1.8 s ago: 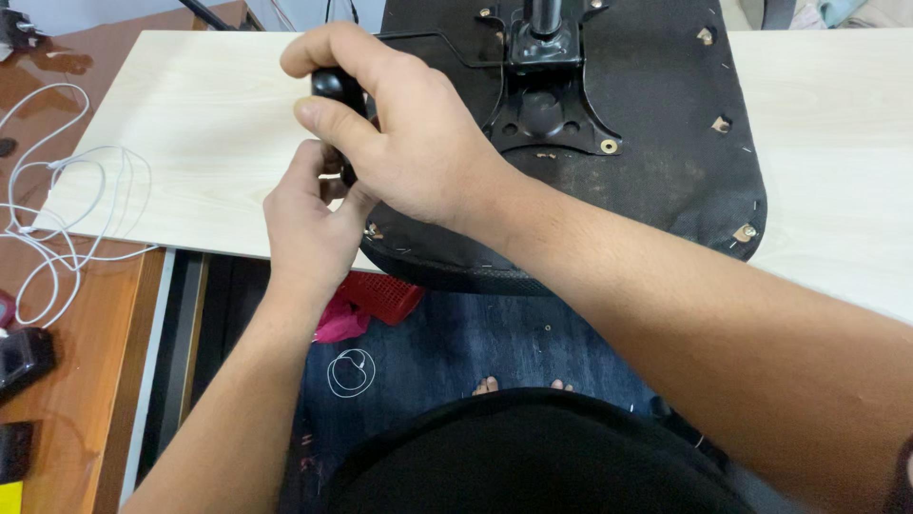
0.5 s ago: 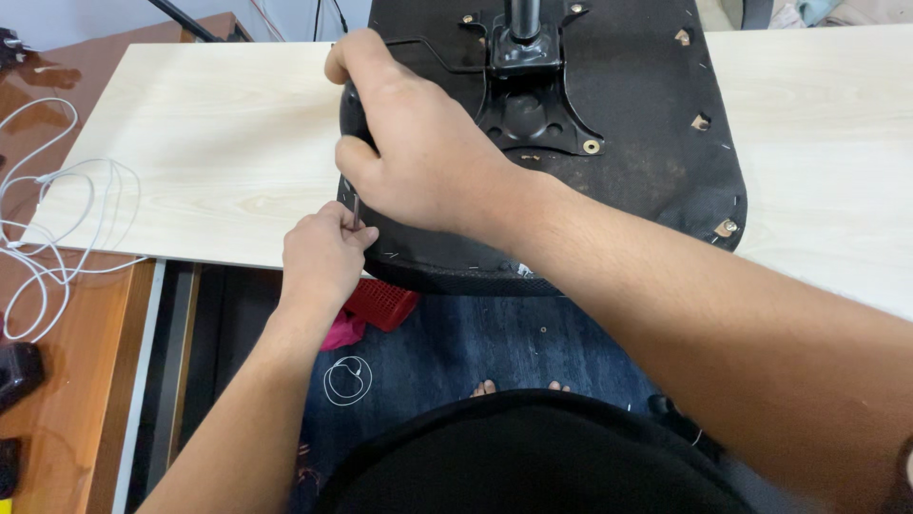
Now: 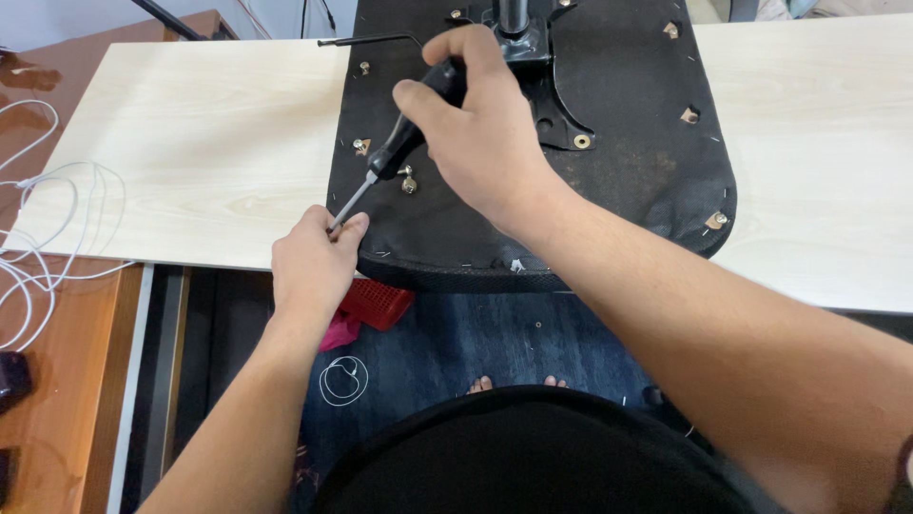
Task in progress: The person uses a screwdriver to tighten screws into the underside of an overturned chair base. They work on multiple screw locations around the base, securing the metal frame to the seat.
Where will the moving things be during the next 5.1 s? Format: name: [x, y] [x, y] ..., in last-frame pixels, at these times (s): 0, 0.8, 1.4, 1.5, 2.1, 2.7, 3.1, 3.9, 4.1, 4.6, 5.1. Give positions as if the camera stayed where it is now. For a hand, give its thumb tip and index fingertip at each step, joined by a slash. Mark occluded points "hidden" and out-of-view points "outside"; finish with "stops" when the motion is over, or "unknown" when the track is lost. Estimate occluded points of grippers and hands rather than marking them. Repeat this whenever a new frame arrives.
black-handled screwdriver: [398, 146] [453, 156] [426, 151] [422, 148] [392, 157] [379, 157] [355, 149] [323, 140] [310, 152] [303, 152] [303, 149]
silver screw: hidden hidden hidden [347, 232] [330, 243] [341, 229] [342, 238] hidden hidden hidden hidden
left hand: [363, 219]/[340, 247] [360, 210]/[336, 249] [367, 229]/[350, 233] [367, 232]/[353, 228] [363, 228]/[347, 232] [367, 230]/[346, 239] [364, 233]/[361, 219] [358, 233]/[360, 228] [362, 238]/[359, 235] [357, 236]/[353, 235] [364, 230]/[349, 238]
right hand: [405, 94]/[430, 64] [484, 104]/[500, 82] [436, 101]/[462, 69] [424, 103]/[453, 67] [386, 115]/[404, 68] [365, 126]/[379, 67] [336, 139]/[350, 62] [300, 93]/[282, 40] [263, 109]/[246, 68] [268, 93]/[238, 69] [265, 89]/[234, 42]

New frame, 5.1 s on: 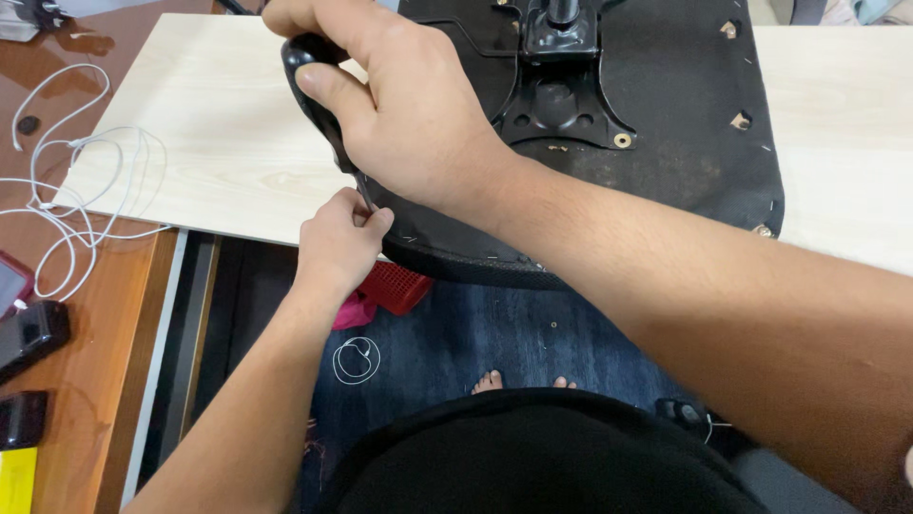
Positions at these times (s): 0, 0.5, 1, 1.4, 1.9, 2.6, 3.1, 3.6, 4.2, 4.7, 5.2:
black-handled screwdriver: [330, 128] [324, 126] [332, 132] [335, 122] [337, 118] [344, 115] [383, 103] [386, 104] [334, 129] [333, 134] [329, 148]
left hand: [386, 216]/[370, 223] [379, 212]/[374, 215] [387, 208]/[366, 222] [376, 206]/[369, 205] [380, 206]/[374, 204] [390, 213]/[374, 217] [383, 223]/[385, 214] [383, 212]/[370, 218] stops
right hand: [294, 64]/[266, 13] [285, 64]/[255, 1] [295, 96]/[277, 34] [305, 59]/[276, 4] [294, 73]/[275, 17] [291, 44]/outside [367, 10]/[373, 14] [400, 17]/[408, 43] [292, 77]/[265, 24] [297, 100]/[268, 55] [285, 130]/[269, 77]

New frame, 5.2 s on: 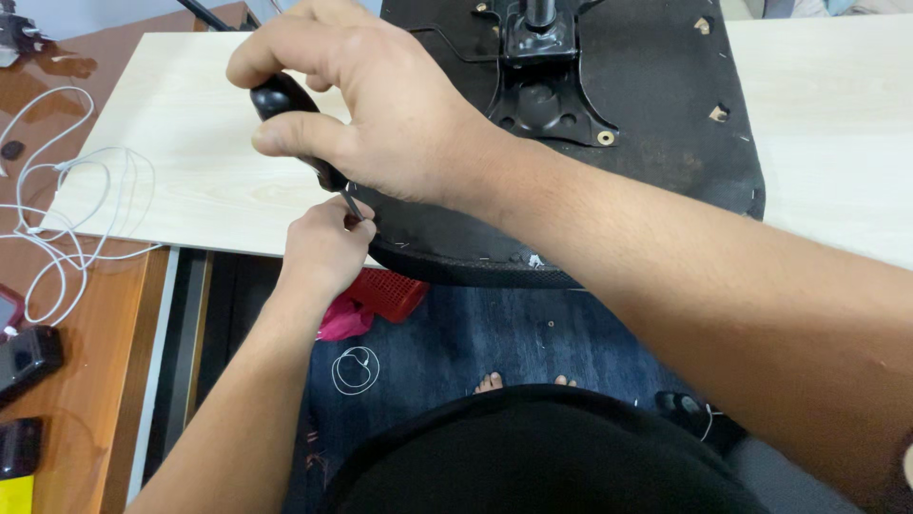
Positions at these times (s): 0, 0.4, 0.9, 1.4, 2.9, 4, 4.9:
black-handled screwdriver: [314, 153] [314, 153] [314, 152] [330, 145] [499, 136] [515, 182] [504, 184]
left hand: [365, 225]/[365, 216] [368, 220]/[366, 210] [373, 227]/[368, 215] [375, 226]/[363, 223] [379, 205]/[369, 204] [386, 195]/[354, 223] [383, 205]/[357, 232]
right hand: [270, 137]/[253, 85] [273, 122]/[249, 68] [275, 108]/[249, 85] [321, 104]/[273, 70] [540, 75]/[558, 54] [572, 136]/[577, 138] [559, 129]/[559, 140]

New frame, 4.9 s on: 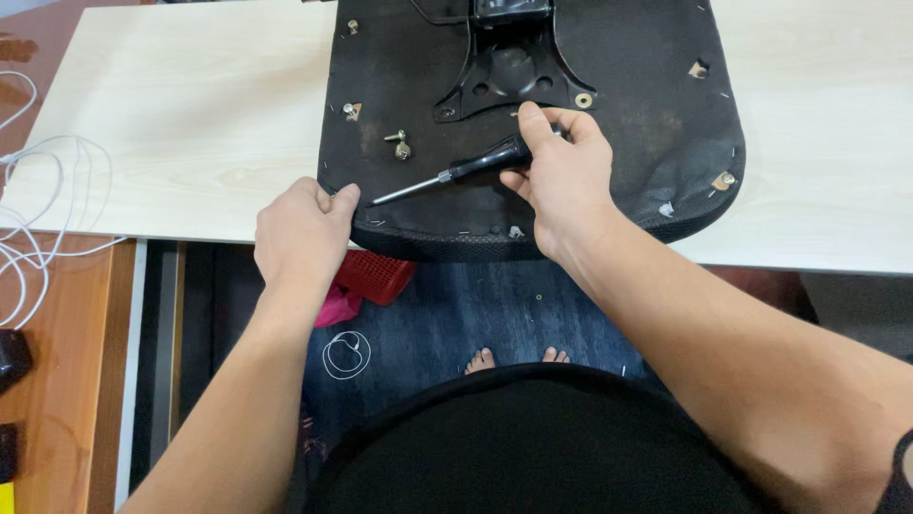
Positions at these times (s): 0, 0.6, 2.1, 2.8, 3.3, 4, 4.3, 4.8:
black-handled screwdriver: [475, 166] [456, 157] [537, 207] hidden hidden [658, 371] [615, 290] [644, 151]
silver screw: hidden [312, 199] hidden [415, 161] stops
left hand: [351, 195]/[327, 225] [327, 191]/[312, 174] [384, 163]/[371, 166] [344, 237]/[350, 255] [525, 379]/[521, 351] [396, 350]/[428, 291] [502, 285]/[526, 207] [567, 197]/[551, 221]
right hand: [527, 106]/[527, 117] [508, 108]/[514, 122] [523, 247]/[506, 210] unknown

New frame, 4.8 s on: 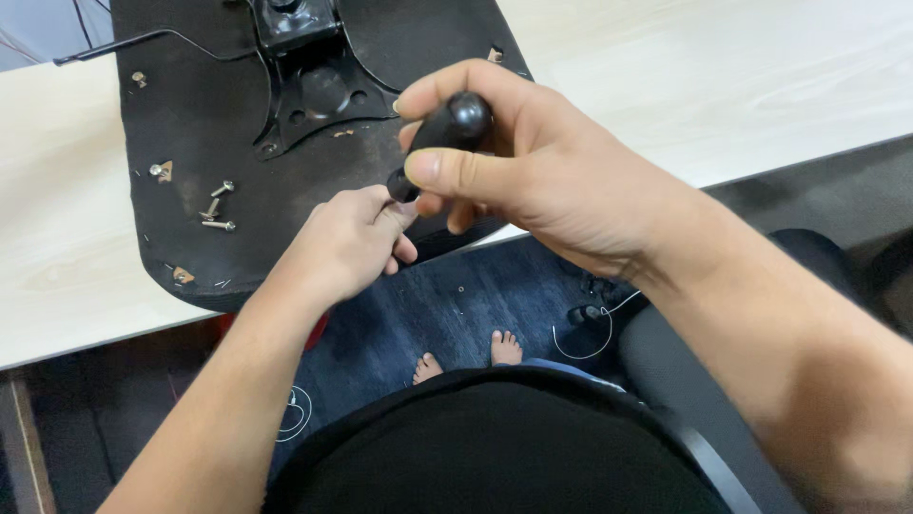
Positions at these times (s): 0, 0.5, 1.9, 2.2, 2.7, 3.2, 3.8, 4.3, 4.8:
black-handled screwdriver: [428, 154] [454, 134] [634, 62] [631, 90] [614, 87] [599, 113] [596, 107] [585, 55] [569, 103]
black chair seat with metal base: [331, 109] [331, 109] [356, 116] [359, 117] [376, 100] stops
left hand: [412, 206]/[408, 231] [421, 191]/[418, 211] [411, 243]/[388, 180] [388, 244]/[365, 190] [456, 207]/[455, 157] [510, 181]/[509, 164] [509, 178]/[507, 163] [508, 185]/[497, 178] [504, 188]/[495, 179]
right hand: [417, 155]/[398, 125] [439, 129]/[431, 89] [705, 19]/[717, 50] [693, 39]/[694, 82] [650, 34]/[656, 74] [601, 64]/[604, 72] [584, 65]/[593, 90] [564, 77]/[571, 24] [548, 67]/[576, 17]

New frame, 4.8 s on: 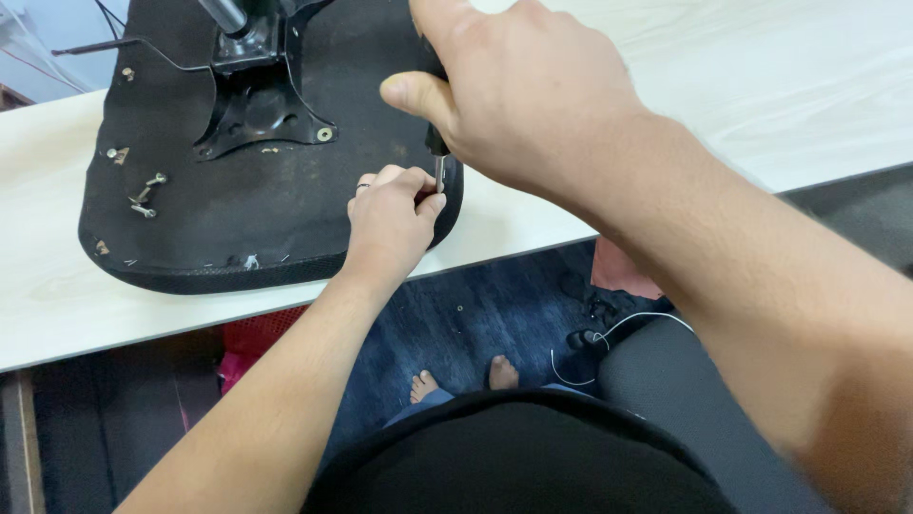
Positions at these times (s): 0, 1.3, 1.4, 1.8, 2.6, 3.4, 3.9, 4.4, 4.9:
black-handled screwdriver: [437, 121] [428, 152] [430, 137] [418, 141] hidden hidden hidden [376, 115] [371, 119]
left hand: [440, 199]/[434, 191] [454, 191]/[450, 189] [452, 190]/[450, 186] [455, 191]/[449, 189] [455, 193]/[441, 196] [447, 197]/[442, 192] [446, 195]/[441, 189] [457, 194]/[446, 188] [452, 188]/[449, 179]
right hand: [404, 90]/[435, 43] [410, 121]/[436, 96] [401, 88]/[445, 65] [427, 125]/[417, 101] [375, 107]/[422, 85] [402, 144]/[408, 121] [395, 147]/[370, 120] [367, 140]/[347, 96] [372, 140]/[328, 87]

